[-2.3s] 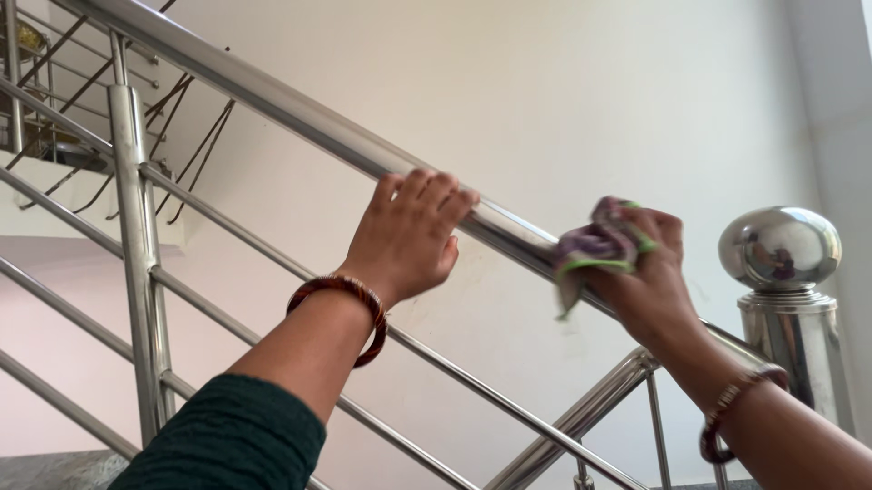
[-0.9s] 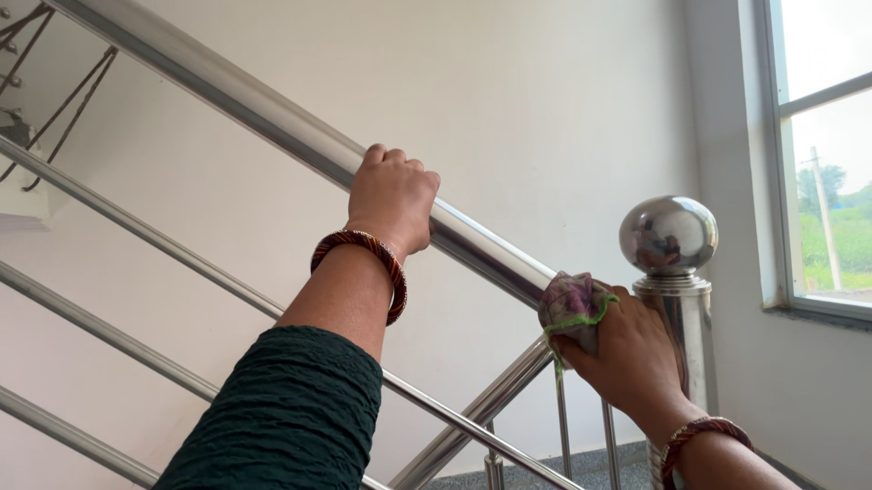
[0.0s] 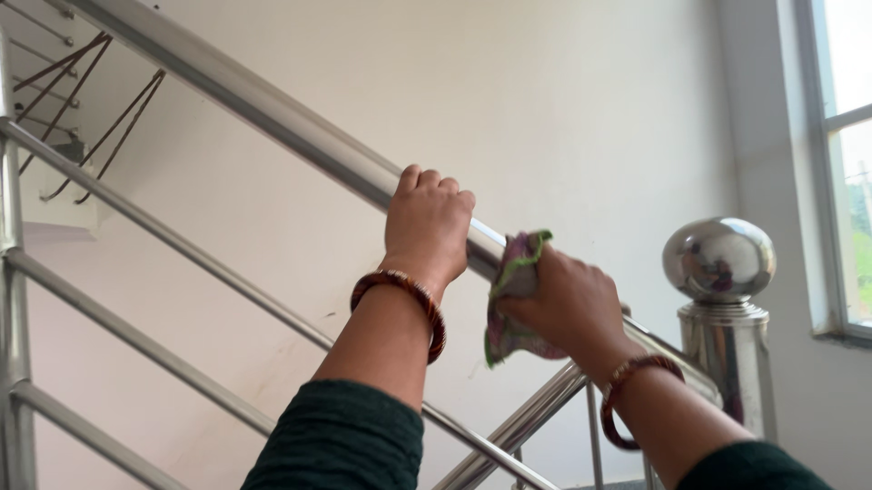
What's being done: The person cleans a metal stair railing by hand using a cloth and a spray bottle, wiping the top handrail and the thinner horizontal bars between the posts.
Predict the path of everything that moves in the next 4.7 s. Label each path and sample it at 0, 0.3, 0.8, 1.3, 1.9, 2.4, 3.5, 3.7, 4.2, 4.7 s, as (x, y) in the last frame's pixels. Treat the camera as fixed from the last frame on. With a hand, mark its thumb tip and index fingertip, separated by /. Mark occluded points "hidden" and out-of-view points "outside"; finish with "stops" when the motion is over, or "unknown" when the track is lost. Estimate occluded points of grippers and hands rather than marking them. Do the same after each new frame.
purple-grey cloth with green trim: (519, 293) (567, 319) (587, 332) (492, 275) (571, 319) (537, 284) (534, 305) (456, 256) (395, 227) (520, 274)
left hand: (447, 225)/(457, 213) (443, 226)/(455, 214) (445, 229)/(458, 210) (455, 226)/(463, 207) (450, 238)/(453, 213) (537, 262)/(508, 268) (554, 257)/(516, 263) (465, 199)/(443, 204) (371, 220)/(410, 161) (500, 313)/(506, 263)
right hand: (501, 302)/(529, 276) (546, 335)/(572, 306) (559, 337)/(585, 318) (482, 281)/(504, 252) (539, 331)/(566, 308) (515, 340)/(522, 232) (595, 257)/(588, 251) (536, 250)/(540, 257) (529, 318)/(531, 260) (529, 315)/(546, 270)

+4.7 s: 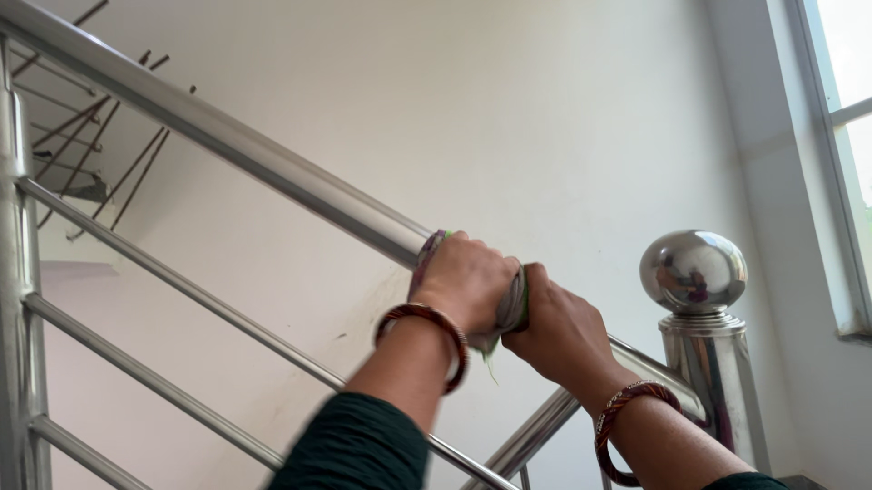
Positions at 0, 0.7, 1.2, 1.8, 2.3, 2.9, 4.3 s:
purple-grey cloth with green trim: (499, 297) (390, 233) (335, 235) (325, 370) (356, 418) (377, 431) (339, 417)
left hand: (481, 336)/(485, 286) (362, 217)/(393, 203) (283, 250)/(322, 218) (316, 372)/(321, 366) (355, 384)/(364, 384) (383, 404)/(390, 406) (307, 384)/(330, 385)
right hand: (508, 337)/(524, 292) (516, 336)/(513, 285) (513, 364)/(517, 289) (381, 485)/(397, 431) (397, 468)/(413, 446) outside/(413, 437) (404, 488)/(413, 444)

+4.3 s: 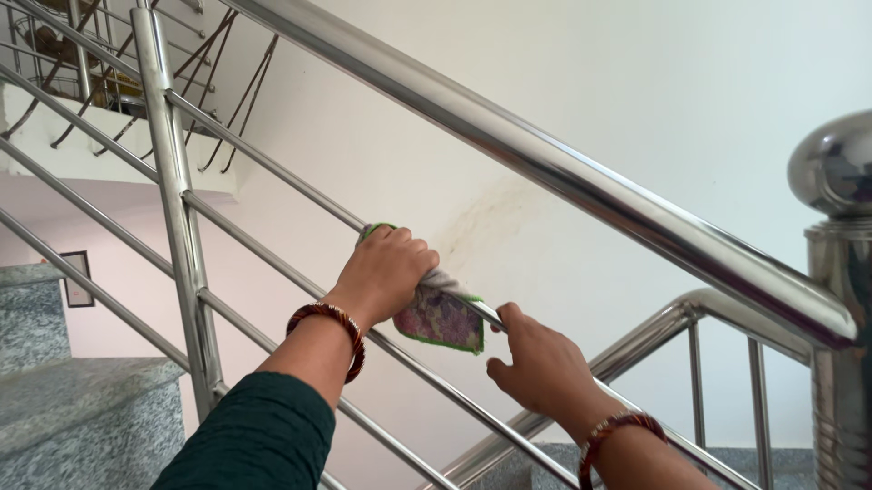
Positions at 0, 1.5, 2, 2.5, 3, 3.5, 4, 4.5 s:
purple-grey cloth with green trim: (433, 302) (242, 165) (231, 166) (230, 214) (303, 267) (300, 286) (237, 325) (316, 380)
left hand: (405, 271)/(425, 274) (229, 159)/(238, 131) (182, 200)/(209, 145) (230, 238)/(231, 220) (293, 269)/(292, 270) (286, 298)/(299, 275) (217, 325)/(233, 304) (303, 367)/(304, 371)
right hand: (493, 367)/(502, 333) (326, 245)/(351, 220) (332, 249)/(345, 206) (337, 254)/(349, 207) (356, 274)/(361, 214) (357, 285)/(347, 225) (338, 352)/(348, 303) (355, 384)/(361, 311)

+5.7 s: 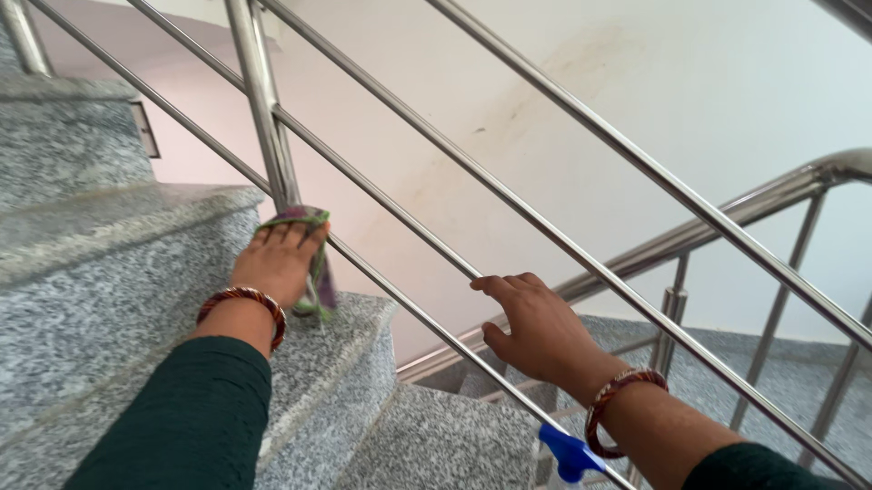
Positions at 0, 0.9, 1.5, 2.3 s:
purple-grey cloth with green trim: (311, 259) (471, 376) (557, 441) outside
clear spray bottle with blue trigger: (570, 470) outside outside outside
left hand: (293, 269)/(327, 223) (516, 397)/(513, 386) (579, 396)/(572, 389) outside
right hand: (487, 327)/(480, 286) (576, 479)/(567, 415) (629, 433)/(624, 412) outside

